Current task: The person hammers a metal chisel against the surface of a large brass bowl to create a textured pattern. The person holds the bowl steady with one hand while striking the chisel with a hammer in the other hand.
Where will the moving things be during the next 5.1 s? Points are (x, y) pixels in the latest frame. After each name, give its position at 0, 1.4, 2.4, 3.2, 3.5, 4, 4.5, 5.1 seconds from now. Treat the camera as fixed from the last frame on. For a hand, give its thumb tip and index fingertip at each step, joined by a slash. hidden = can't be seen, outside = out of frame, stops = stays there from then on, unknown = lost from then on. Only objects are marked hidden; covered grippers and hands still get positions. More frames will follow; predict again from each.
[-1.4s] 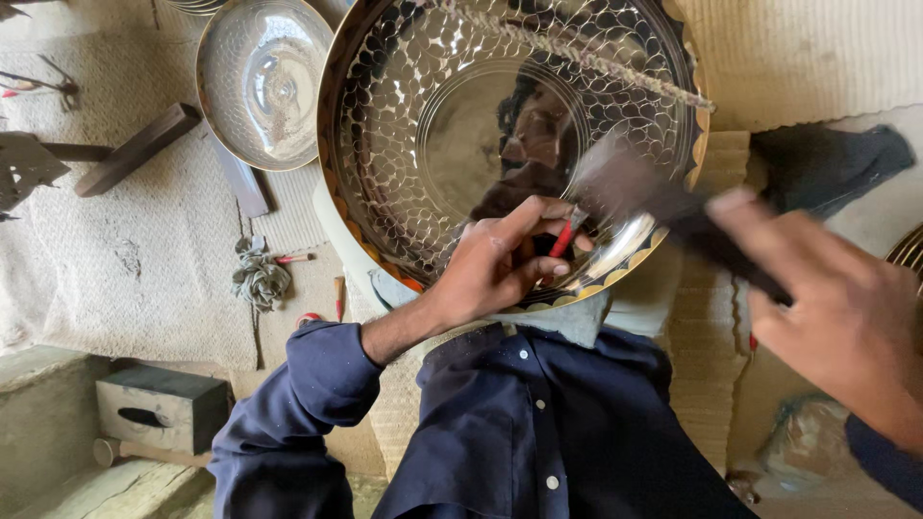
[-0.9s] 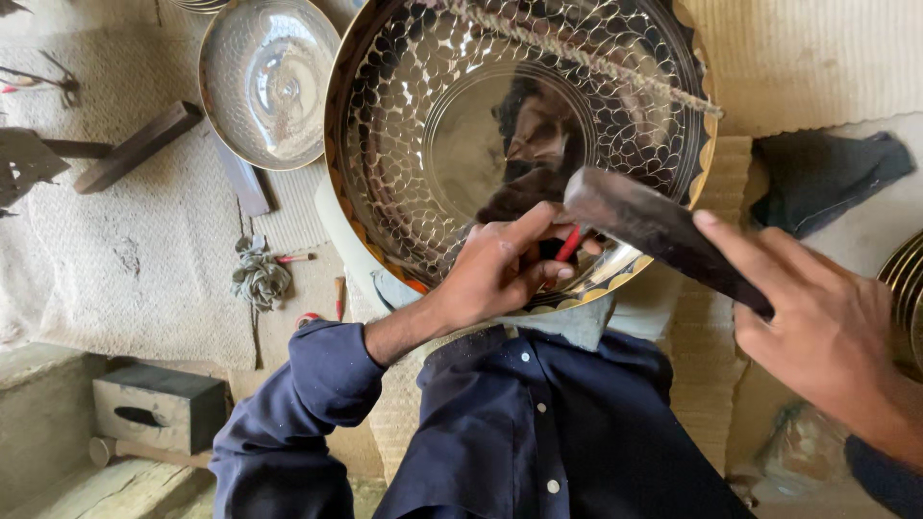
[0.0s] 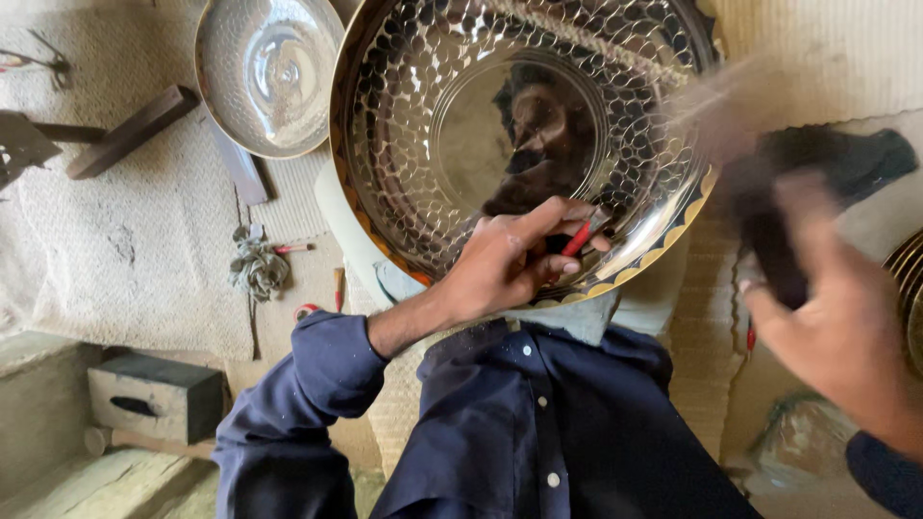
red-handled metal chisel: (581, 236) (577, 239) (578, 248) (507, 210) (274, 272) (320, 293) (289, 214) (295, 234)
dark wooden mallet: (750, 195) (755, 197) (690, 238) (764, 210) (785, 195) (688, 246) (669, 210) (705, 255)
large patterned brass bowl: (522, 127) (522, 127) (522, 127) (522, 127) (522, 127) (468, 155) (443, 118) (462, 128)
left hand: (575, 268)/(594, 211) (556, 265)/(586, 219) (560, 266)/(584, 227) (510, 221)/(500, 182) (292, 262)/(247, 265) (338, 272)/(307, 259) (323, 224)/(280, 203) (362, 234)/(324, 215)
right hand: (740, 304)/(740, 198) (729, 297)/(777, 187) (742, 296)/(753, 202) (734, 280)/(805, 193) (734, 248)/(815, 199) (659, 288)/(698, 242) (682, 281)/(710, 229) (719, 288)/(762, 236)

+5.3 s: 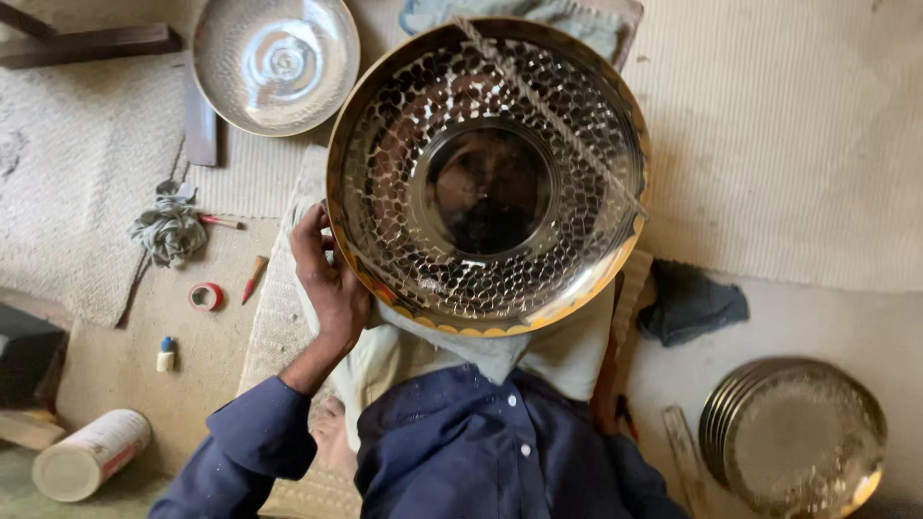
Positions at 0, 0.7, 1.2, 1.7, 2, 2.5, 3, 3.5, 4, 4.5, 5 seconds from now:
red-handled metal chisel: (307, 199) (328, 233) (553, 257) (556, 264) (558, 270) stops
dark wooden mallet: (611, 339) (752, 347) (741, 362) (722, 319) (742, 306) (716, 276) (711, 242) (632, 258) (660, 255) (626, 283) (667, 277)
large patterned brass bowl: (487, 176) (527, 178) stops
left hand: (359, 235)/(327, 201) (374, 229)/(331, 207) (549, 287)/(567, 231) (548, 292)/(573, 240) (546, 295)/(568, 250) (548, 296)/(568, 250) (550, 293)/(569, 249) (553, 292)/(576, 246) (546, 288)/(570, 249) (547, 292)/(568, 253) (548, 293)/(575, 255)
right hand: (610, 361)/(651, 330) (669, 333)/(758, 315) (632, 343)/(695, 324) (635, 356)/(674, 334) (648, 345)/(691, 327) (665, 334)/(742, 291) (669, 318)/(722, 258) (661, 318)/(684, 252) (658, 326)/(684, 255) (675, 333)/(686, 268) (683, 338)/(697, 280)

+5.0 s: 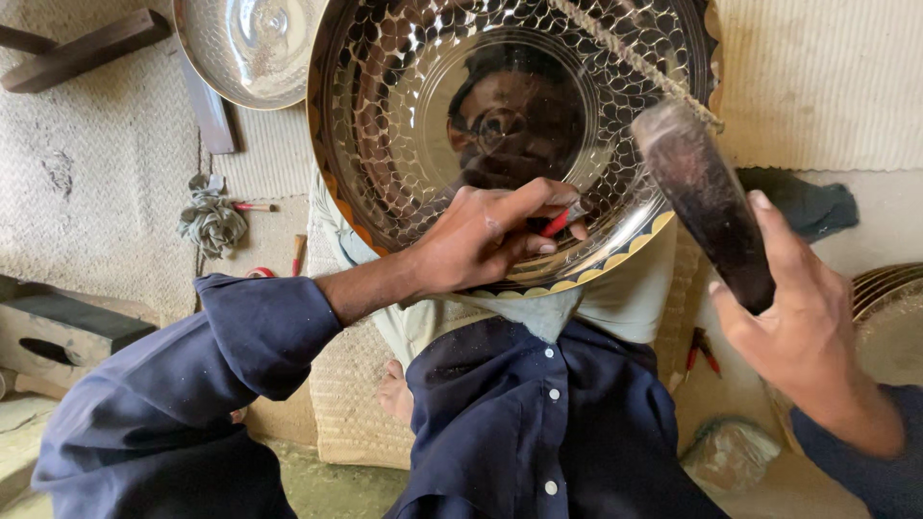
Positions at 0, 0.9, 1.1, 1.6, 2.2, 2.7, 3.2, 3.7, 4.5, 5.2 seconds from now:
dark wooden mallet: (705, 202) (758, 195) (735, 182) (666, 176) (642, 194) (644, 200) (717, 187) (668, 236) (798, 285) (699, 200)
left hand: (552, 246)/(575, 194) (547, 246)/(581, 202) (551, 244)/(584, 197) (552, 246)/(584, 197) (549, 238)/(584, 189) (553, 241)/(582, 193) (548, 242)/(579, 198) (539, 248)/(571, 207) (536, 236)/(583, 205) (543, 239)/(585, 201)
right hand: (737, 275)/(745, 198) (716, 280)/(756, 217) (698, 262)/(730, 186) (694, 259)/(719, 178) (691, 245)/(731, 167) (693, 250)/(737, 169) (711, 267)/(749, 184) (729, 280)/(735, 213) (706, 298)/(827, 288) (673, 268)/(710, 210)

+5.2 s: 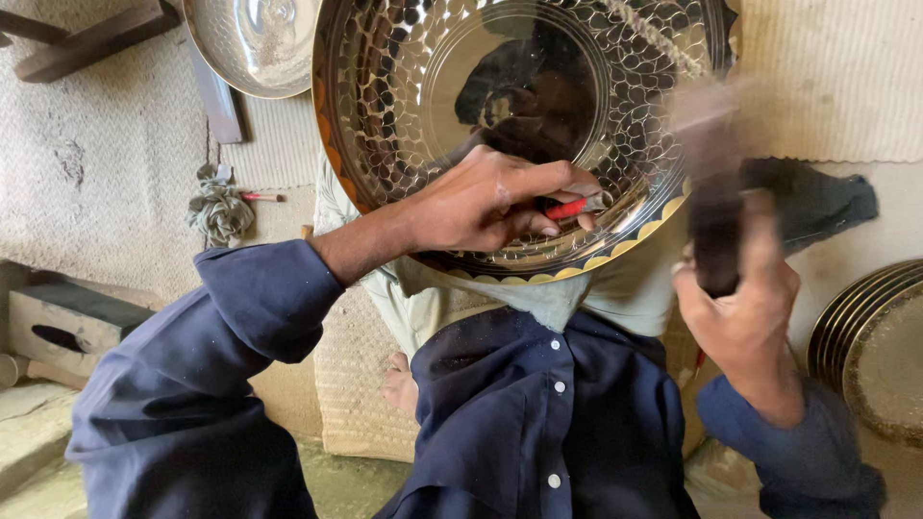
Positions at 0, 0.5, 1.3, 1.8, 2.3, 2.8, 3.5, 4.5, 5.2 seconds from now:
red-handled metal chisel: (571, 208) (570, 210) (566, 178) (568, 186) (571, 186) stops
dark wooden mallet: (712, 185) (643, 202) (831, 178) (854, 199) (722, 153) (659, 179) (726, 145) (658, 174) (731, 151)
left hand: (549, 225)/(592, 185) (550, 224)/(597, 183) (558, 209)/(579, 157) (559, 214)/(581, 157) (557, 215)/(576, 158) (561, 217)/(586, 157) (555, 213)/(582, 158) (559, 214)/(585, 163) (557, 213)/(576, 168)
right hand: (684, 257)/(724, 194) (690, 248)/(744, 187) (722, 259)/(841, 216) (746, 247)/(813, 211) (722, 239)/(732, 169) (713, 231)/(738, 158) (720, 232)/(722, 159) (722, 224)/(740, 146) (717, 241)/(736, 153)

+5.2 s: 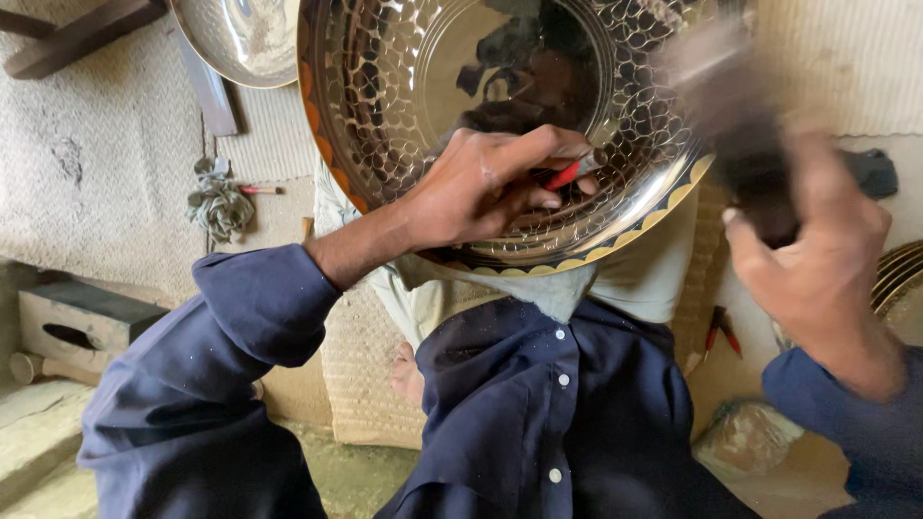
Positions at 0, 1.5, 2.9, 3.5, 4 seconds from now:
red-handled metal chisel: (570, 172) hidden (605, 215) stops
dark wooden mallet: (736, 133) (824, 292) (859, 342) (728, 190) (763, 167)
left hand: (554, 205)/(571, 158) outside/(423, 502) (580, 234)/(638, 193) (570, 229)/(634, 200) (579, 234)/(627, 200)
right hand: (723, 227)/(740, 135) (692, 266)/(811, 242) (781, 314)/outside (719, 257)/(765, 201) (739, 239)/(736, 193)

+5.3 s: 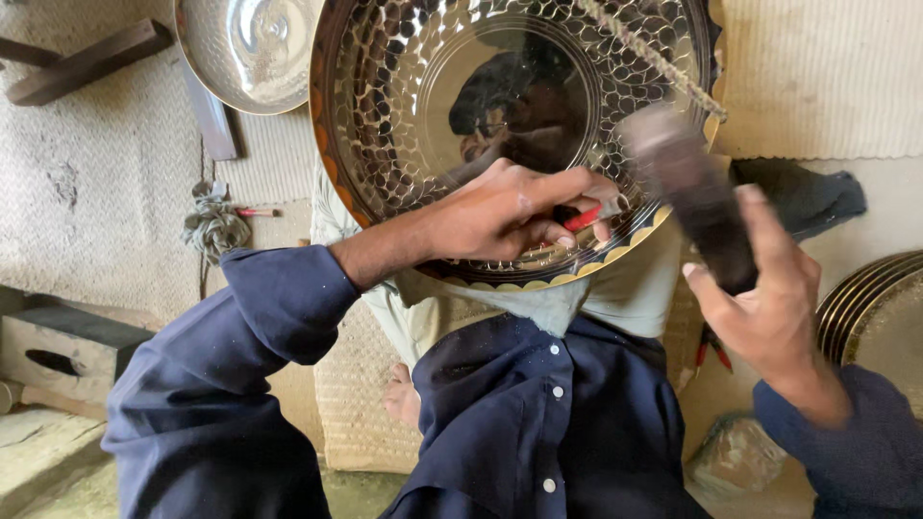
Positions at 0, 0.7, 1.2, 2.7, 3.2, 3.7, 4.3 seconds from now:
red-handled metal chisel: (588, 216) (588, 191) (584, 191) (585, 192) (580, 195) (575, 189) (577, 182)
dark wooden mallet: (692, 199) (755, 194) (832, 251) (679, 160) (711, 175) (715, 177) (772, 129)
left hand: (567, 233)/(615, 187) (576, 224)/(602, 163) (577, 222)/(597, 160) (572, 222)/(595, 164) (565, 223)/(593, 167) (565, 215)/(589, 159) (563, 209)/(579, 153)
right hand: (704, 254)/(760, 180) (667, 258)/(750, 222) (740, 241)/(848, 199) (725, 226)/(779, 128) (753, 242)/(753, 166) (749, 231)/(800, 169) (704, 216)/(738, 130)

